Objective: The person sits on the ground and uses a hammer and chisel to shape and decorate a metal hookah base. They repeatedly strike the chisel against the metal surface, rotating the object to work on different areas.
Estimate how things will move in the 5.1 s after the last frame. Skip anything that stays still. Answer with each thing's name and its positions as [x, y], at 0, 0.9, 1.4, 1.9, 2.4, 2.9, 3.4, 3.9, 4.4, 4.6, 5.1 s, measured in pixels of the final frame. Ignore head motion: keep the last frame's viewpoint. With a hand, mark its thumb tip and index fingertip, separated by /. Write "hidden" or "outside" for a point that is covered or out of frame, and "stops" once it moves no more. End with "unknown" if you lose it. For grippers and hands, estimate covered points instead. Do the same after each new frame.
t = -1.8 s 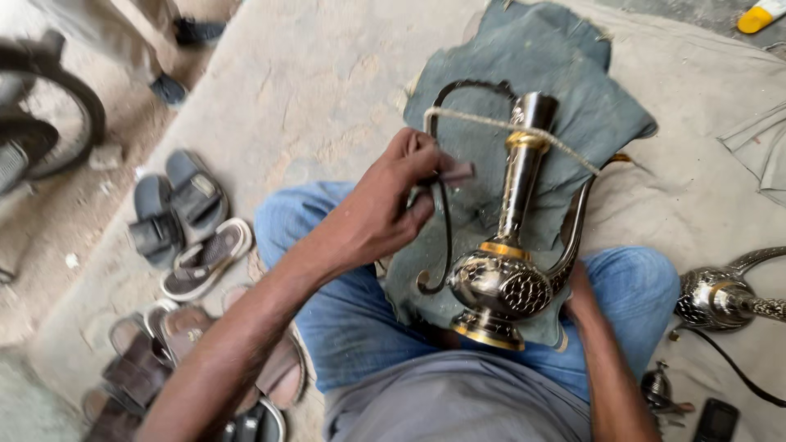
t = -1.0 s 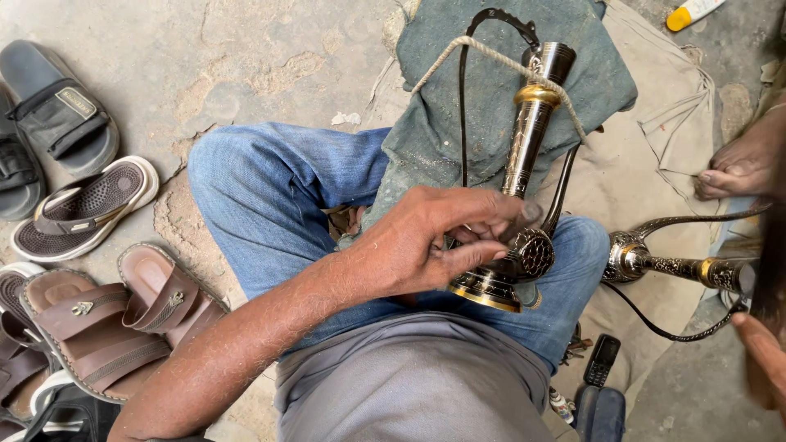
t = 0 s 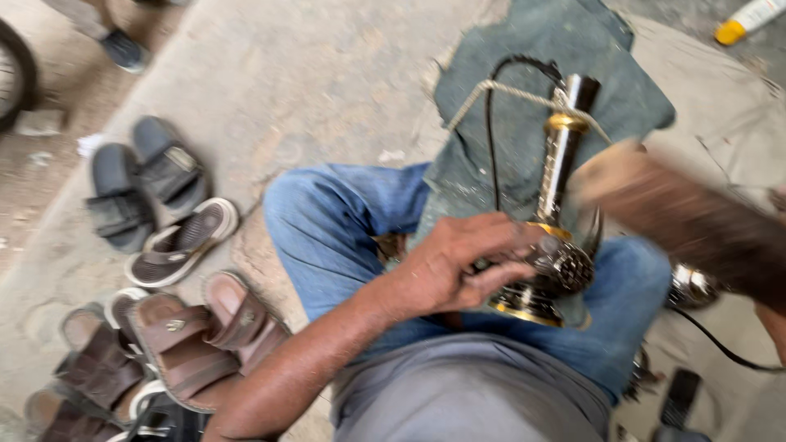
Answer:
small steel chisel: [540, 250] [540, 259] [540, 264] [513, 260] [545, 243] [545, 268] [538, 272] [532, 275] [521, 230] [520, 228] [513, 244]
dark wooden mallet stick: [694, 227] [670, 313] [708, 307] [755, 303] outside [688, 330] [666, 331] [673, 350] outside [743, 230] [691, 271]
left hand: [528, 278]/[542, 239] [517, 291]/[528, 265] [527, 289]/[539, 262] [524, 278]/[539, 257] [531, 271]/[556, 231] [528, 281]/[553, 256] [525, 282]/[547, 262] [521, 284]/[539, 264] [523, 264]/[527, 217] [523, 263]/[524, 218] [522, 264]/[519, 227]
right hand: [729, 265]/[734, 248] outside/[762, 294] [753, 342]/[769, 290] [744, 352]/[765, 319] [708, 351]/[745, 357] [716, 370]/[733, 325] [712, 380]/[726, 350] [720, 389]/[740, 357] [772, 309]/outside [768, 290]/outside [776, 289]/[755, 228]

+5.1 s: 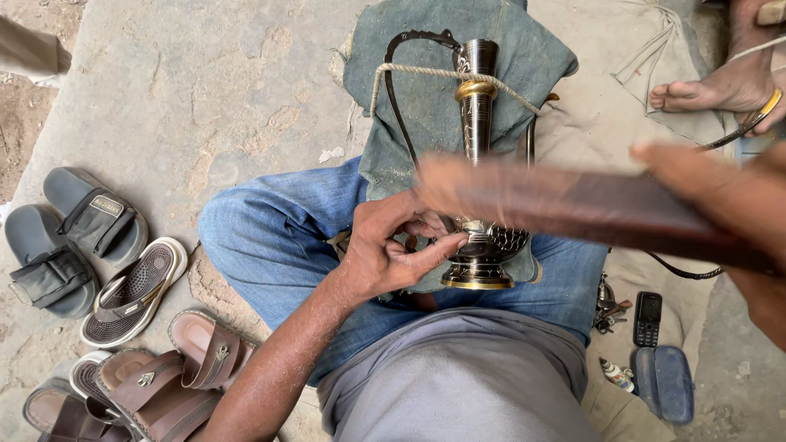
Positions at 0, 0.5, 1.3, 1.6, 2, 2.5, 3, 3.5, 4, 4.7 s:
small steel chisel: [447, 223] [450, 229] [431, 216] [513, 202] [546, 212] [518, 214] [516, 232] [514, 251] [512, 226] [531, 227]
dark wooden mallet stick: [608, 211] [596, 211] [659, 221] [728, 332] [699, 245] [608, 229] [607, 260] [615, 272] [600, 251] [636, 254]
left hand: [460, 240]/[449, 205] [459, 246]/[456, 217] [461, 241]/[453, 200] [499, 236]/[518, 188] [518, 237]/[552, 192] [502, 242]/[516, 199] [499, 259]/[514, 227] [491, 264]/[515, 235] [505, 251]/[517, 216] [506, 249]/[534, 211]
right hand: [678, 211]/[649, 161] [674, 228]/[649, 171] [665, 293]/[662, 236] [660, 293]/[681, 261] [632, 280]/[668, 281] [634, 271]/[638, 230] [643, 293]/[645, 241] [643, 310]/[649, 264] [610, 306]/[624, 280] [622, 309]/[618, 278]

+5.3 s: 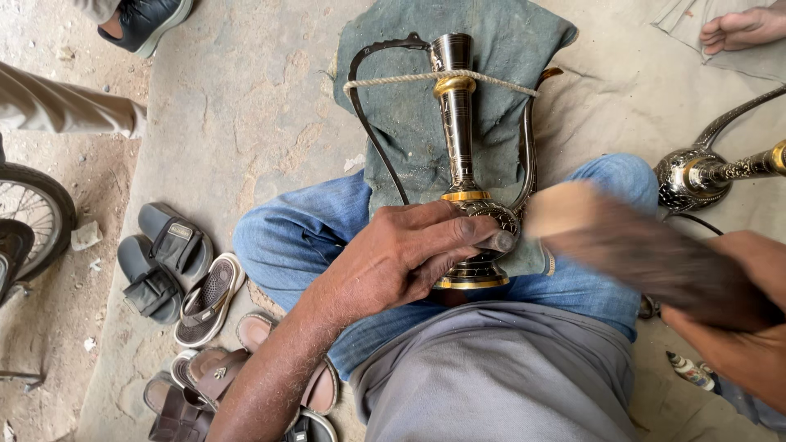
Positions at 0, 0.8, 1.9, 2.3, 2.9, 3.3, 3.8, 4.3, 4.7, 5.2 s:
small steel chisel: [495, 241] [470, 245] [449, 225] [444, 226] [437, 228] [446, 202] [444, 233] [467, 237] [444, 216] [455, 225]
dark wooden mallet stick: [651, 255] [618, 270] [606, 205] [613, 228] [655, 212] [738, 60] [604, 206] [648, 231] [628, 222] [652, 178]
left hand: [470, 256]/[494, 220] [467, 257]/[478, 228] [462, 242]/[449, 216] [462, 245]/[452, 224] [456, 247]/[444, 219] [454, 237]/[444, 185] [455, 243]/[435, 216] [457, 256]/[465, 222] [455, 244]/[442, 201] [456, 250]/[448, 213]
right hand: [666, 304]/[677, 270] [645, 309]/[653, 275] [666, 236]/[648, 162] [675, 213]/[659, 159] [668, 208]/[647, 172] [709, 212]/[704, 151] [677, 200]/[662, 148] [699, 135]/[678, 123] [692, 246]/[672, 191] [677, 143]/[667, 126]

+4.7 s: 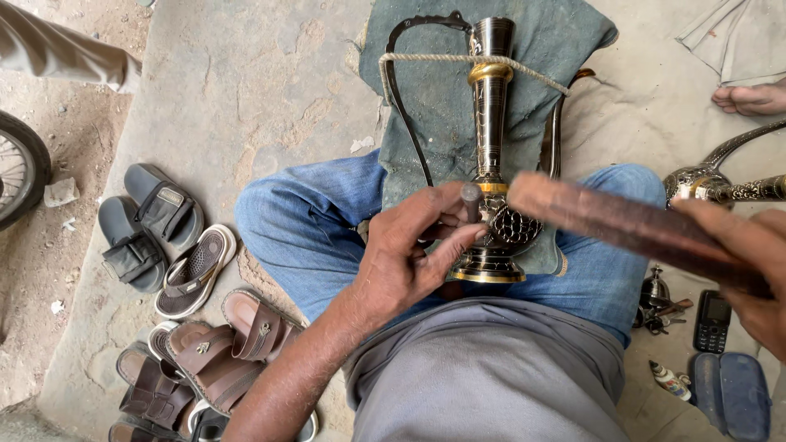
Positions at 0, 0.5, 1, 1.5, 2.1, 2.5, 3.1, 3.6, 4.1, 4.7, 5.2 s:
small steel chisel: [472, 205] [483, 215] [489, 243] [468, 186] [515, 180] [508, 190] [502, 187] [489, 203] [491, 192] [482, 195] [475, 205]
dark wooden mallet stick: [639, 231] [660, 192] [641, 256] [643, 236] [710, 89] [646, 145] [623, 148] [602, 204] [598, 157] [594, 171] [596, 192]
left hand: [480, 235]/[472, 190] [481, 241]/[479, 202] [475, 256]/[489, 227] [476, 219]/[470, 169] [503, 216]/[511, 162] [502, 226]/[501, 183] [497, 224]/[499, 179] [488, 227]/[495, 185] [484, 227]/[478, 198] [479, 230]/[480, 190] [470, 232]/[474, 192]
right hand: [700, 261]/[687, 205] [691, 159]/[681, 141] [697, 256]/[707, 198] [680, 287]/[691, 231] [680, 252]/[686, 212] [667, 224]/[671, 163] [653, 228]/[645, 151] [656, 223]/[651, 175] [648, 225]/[640, 160] [652, 231]/[638, 157] [643, 229]/[644, 133]

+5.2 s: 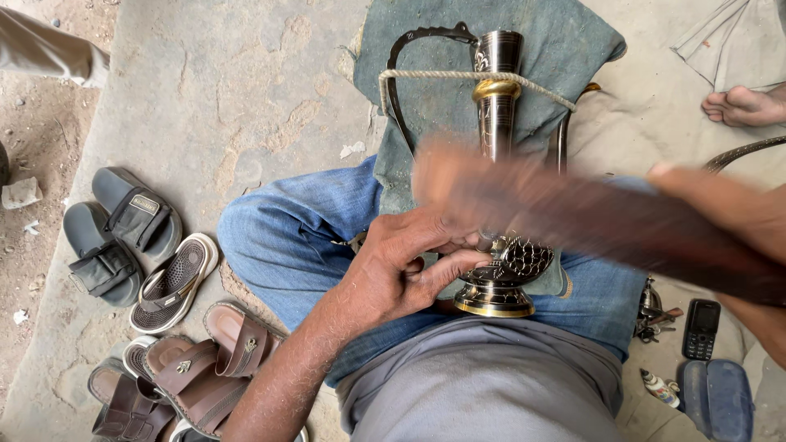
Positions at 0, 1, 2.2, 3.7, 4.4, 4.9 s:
engraved metal ewer with gold bands: [495, 196] [495, 196] [495, 196] [495, 196] [495, 196] [466, 190]
small steel chisel: [486, 239] [470, 241] [450, 235] hidden hidden hidden
dark wooden mallet stick: [608, 221] [614, 226] [611, 223] [641, 223] [572, 314] [551, 308]
left hand: [481, 268]/[485, 226] [471, 265]/[465, 225] [457, 265]/[454, 229] unknown
right hand: [655, 261]/[661, 163] [668, 256]/[670, 186] [684, 232]/[690, 188] [621, 257]/[643, 207] [575, 248]/[572, 218] [468, 185]/[475, 148]

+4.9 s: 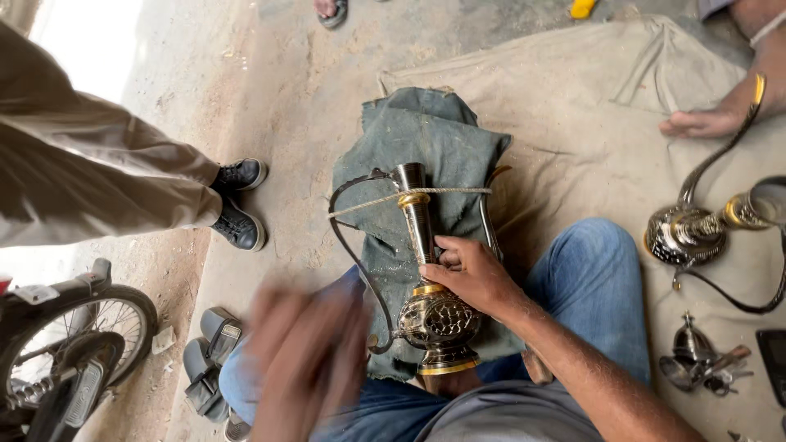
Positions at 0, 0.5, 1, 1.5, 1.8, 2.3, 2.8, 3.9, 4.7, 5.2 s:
engraved metal ewer with gold bands: [426, 273] [473, 308] [738, 295] [468, 207] [462, 213] [441, 236] [445, 237] [443, 228] [447, 231] [463, 253]
small steel chisel: hidden hidden hidden [458, 354] [470, 354] [441, 330] [437, 327] [488, 266] [373, 265] [386, 269]
white twisted rope: [409, 193] [414, 181] [447, 213] [376, 276] [384, 277] [360, 272] [374, 275] [376, 256] [396, 248] [396, 248]
left hand: [381, 327]/[358, 286] [352, 177]/[362, 169] [433, 230]/[428, 231] [462, 341]/[463, 312] [480, 329]/[474, 314] [465, 306]/[446, 286] [454, 316]/[437, 289] [500, 257]/[484, 246] [392, 243]/[386, 237] [405, 266]/[408, 269]
right hand: [425, 269]/[433, 236] [466, 311]/[466, 260] outside/[737, 190] [530, 153]/[496, 133] [507, 164]/[475, 162] [463, 191]/[439, 201] [527, 295]/[519, 273] [550, 279]/[533, 264] [544, 259]/[536, 258] [550, 309]/[542, 303]

